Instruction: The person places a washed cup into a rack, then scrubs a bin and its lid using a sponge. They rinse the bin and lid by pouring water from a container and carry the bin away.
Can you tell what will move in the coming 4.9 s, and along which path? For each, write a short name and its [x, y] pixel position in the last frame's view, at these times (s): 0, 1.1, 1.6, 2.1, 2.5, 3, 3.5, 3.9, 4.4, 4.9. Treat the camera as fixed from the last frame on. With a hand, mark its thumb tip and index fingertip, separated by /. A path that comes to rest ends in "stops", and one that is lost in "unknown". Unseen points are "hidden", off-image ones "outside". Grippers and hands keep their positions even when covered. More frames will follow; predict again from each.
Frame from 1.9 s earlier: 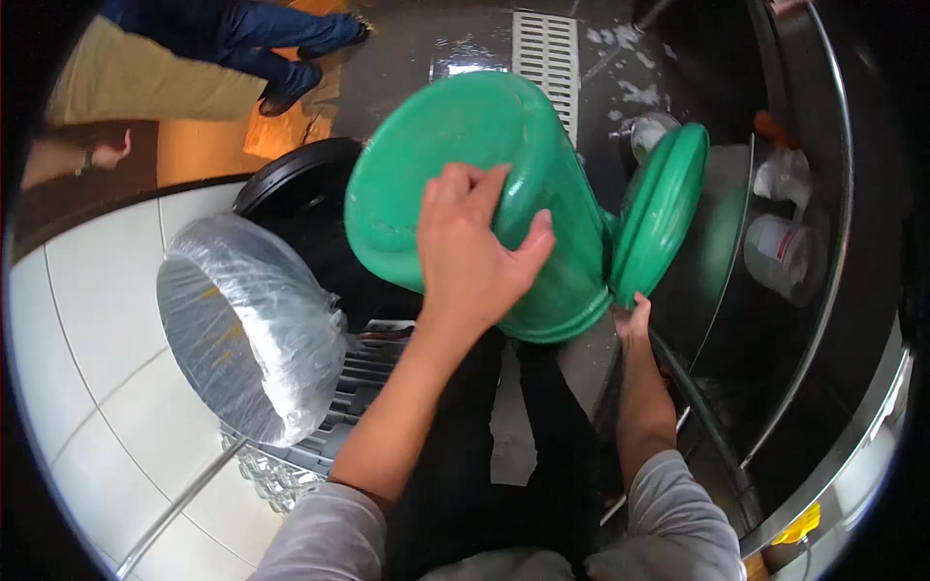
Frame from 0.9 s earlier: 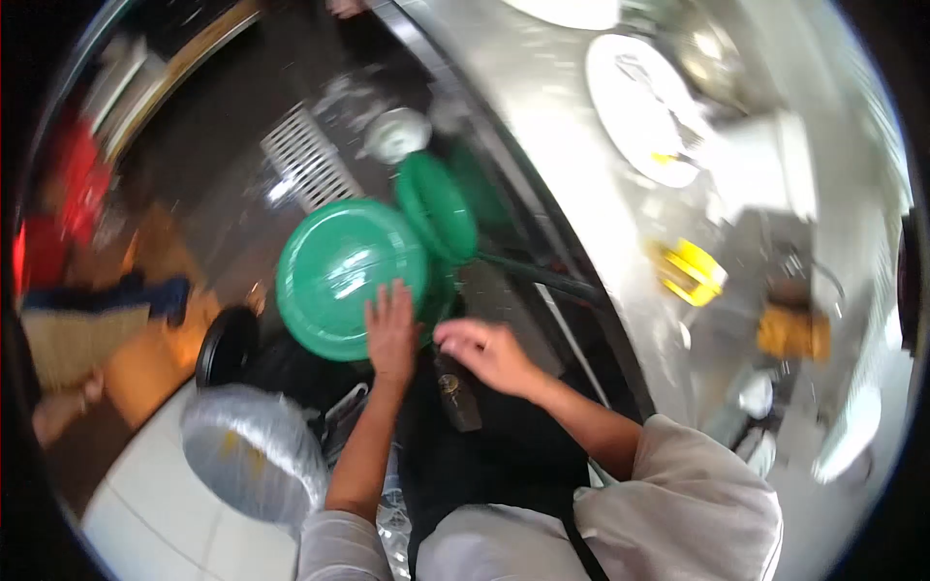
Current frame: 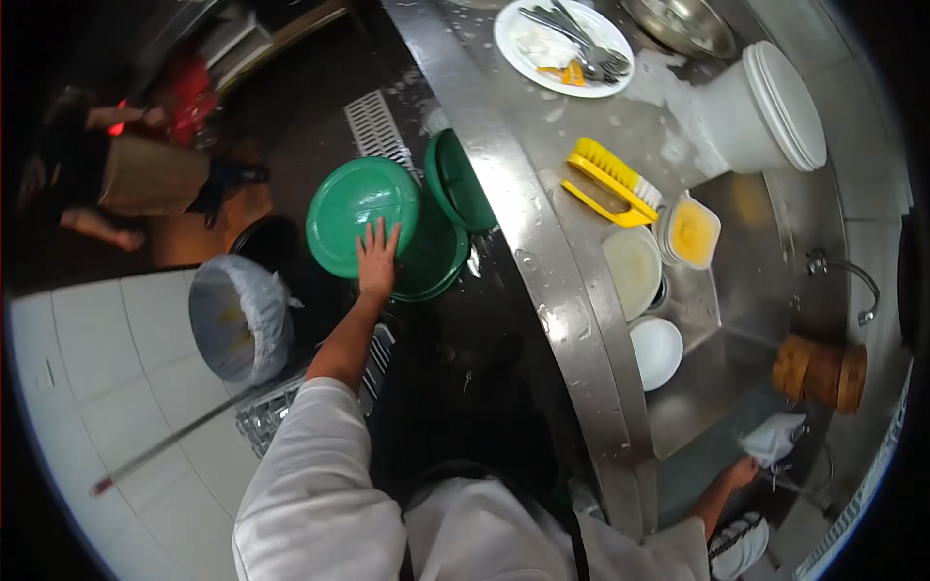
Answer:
translucent plastic container: [773, 439] [786, 473] [777, 524] outside [718, 558] [407, 558] [367, 408] [369, 372] [374, 358] [452, 361]
left hand: [399, 265]/[399, 223] [367, 376]/[356, 360] unknown
right hand: [752, 456]/[755, 457] [782, 418]/[771, 427] unknown

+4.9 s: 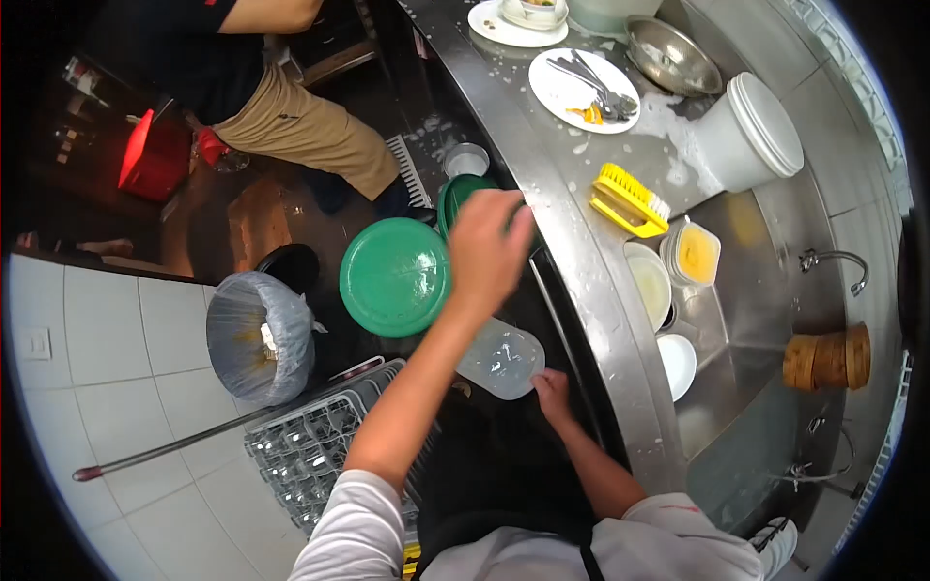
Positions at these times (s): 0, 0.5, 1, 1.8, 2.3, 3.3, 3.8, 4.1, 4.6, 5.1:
translucent plastic container: [500, 357] [504, 347] [520, 346] [483, 325] [494, 326] [497, 334] [496, 341] [487, 339] [461, 349] [465, 344]
yellow scrub brush: [629, 200] [629, 200] [568, 165] [376, 262] [366, 293] [393, 301] [408, 293] [375, 246] [331, 262] [370, 329]
left hand: [531, 214]/[521, 198] [650, 214]/[648, 193] [568, 193]/[541, 159] [394, 278]/[372, 264] [380, 300]/[354, 287] [403, 314]/[383, 293] [410, 303]/[395, 280] [384, 258]/[364, 243] [343, 270]/[320, 261] [382, 327]/[358, 319]
right hand: [535, 377]/[538, 385] [546, 376]/[545, 386] [547, 369]/[546, 376] [520, 348]/[521, 354] [528, 355]/[523, 357] [532, 365]/[528, 363] [529, 369]/[525, 368] [522, 366]/[518, 365] [499, 372]/[498, 367] [497, 371]/[506, 375]

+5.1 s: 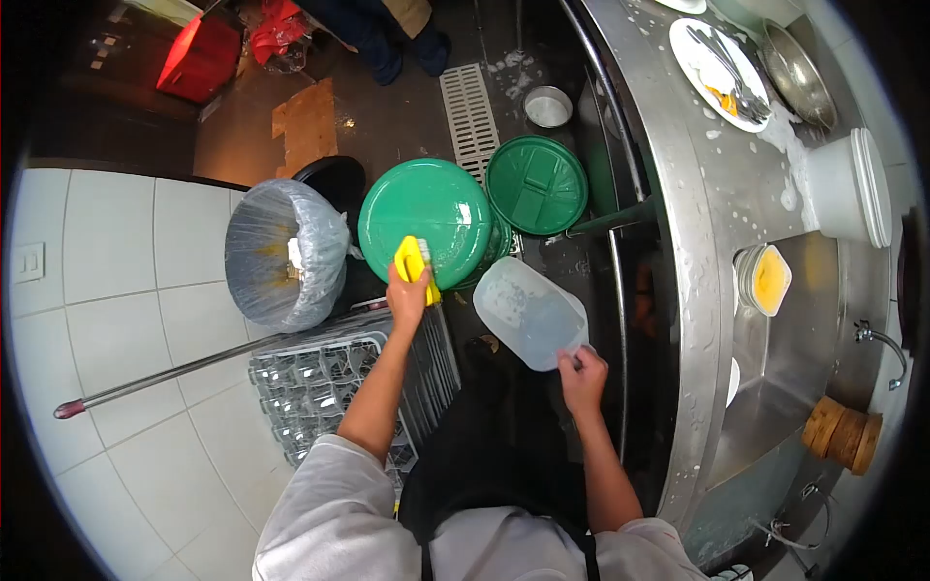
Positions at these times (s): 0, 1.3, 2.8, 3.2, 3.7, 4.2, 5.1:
green plastic bin: [430, 225] [430, 225] [426, 227] [435, 193] [458, 169] [467, 165] [436, 151]
translucent plastic container: [530, 314] [761, 527] hidden hidden hidden hidden hidden
yellow scrub brush: [417, 269] [653, 338] [749, 196] stops
left hand: [433, 270]/[406, 255] [674, 360]/[664, 326] [359, 234]/[376, 242] [357, 188]/[367, 201] [381, 177]/[381, 182] [398, 241]/[415, 244] [404, 147]/[415, 148]
right hand: [561, 354]/[567, 360] [724, 551]/[720, 543] [480, 214]/[502, 205] [467, 149]/[496, 156] [509, 108]/[513, 127] [513, 89]/[517, 105] [525, 232]/[527, 213]

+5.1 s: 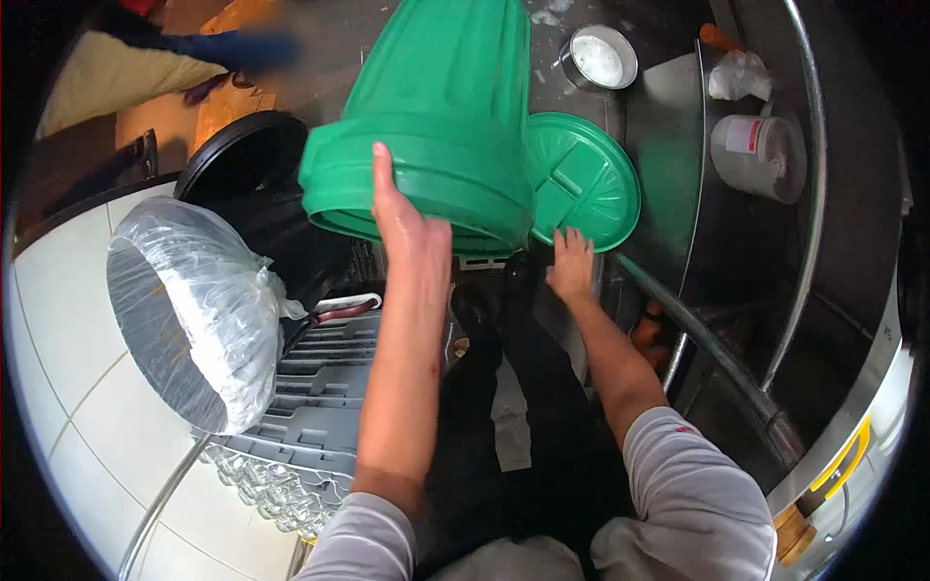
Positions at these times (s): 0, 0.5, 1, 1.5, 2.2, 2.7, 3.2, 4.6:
green plastic bin: [433, 119] [433, 65] [421, 9] [421, 9] [440, 39] [440, 33] outside [106, 159]
green bin lid: [577, 183] [616, 190] [604, 172] [553, 11] outside outside outside [86, 168]
left hand: [376, 145]/[399, 132] outside [342, 44]/[313, 11] [261, 19]/[267, 9] outside outside/[260, 1] outside [67, 224]/[82, 229]
right hand: [552, 260]/[560, 233] [640, 159]/[623, 135] [586, 113]/[567, 110] [459, 165]/[459, 142] outside outside outside [65, 125]/[72, 131]

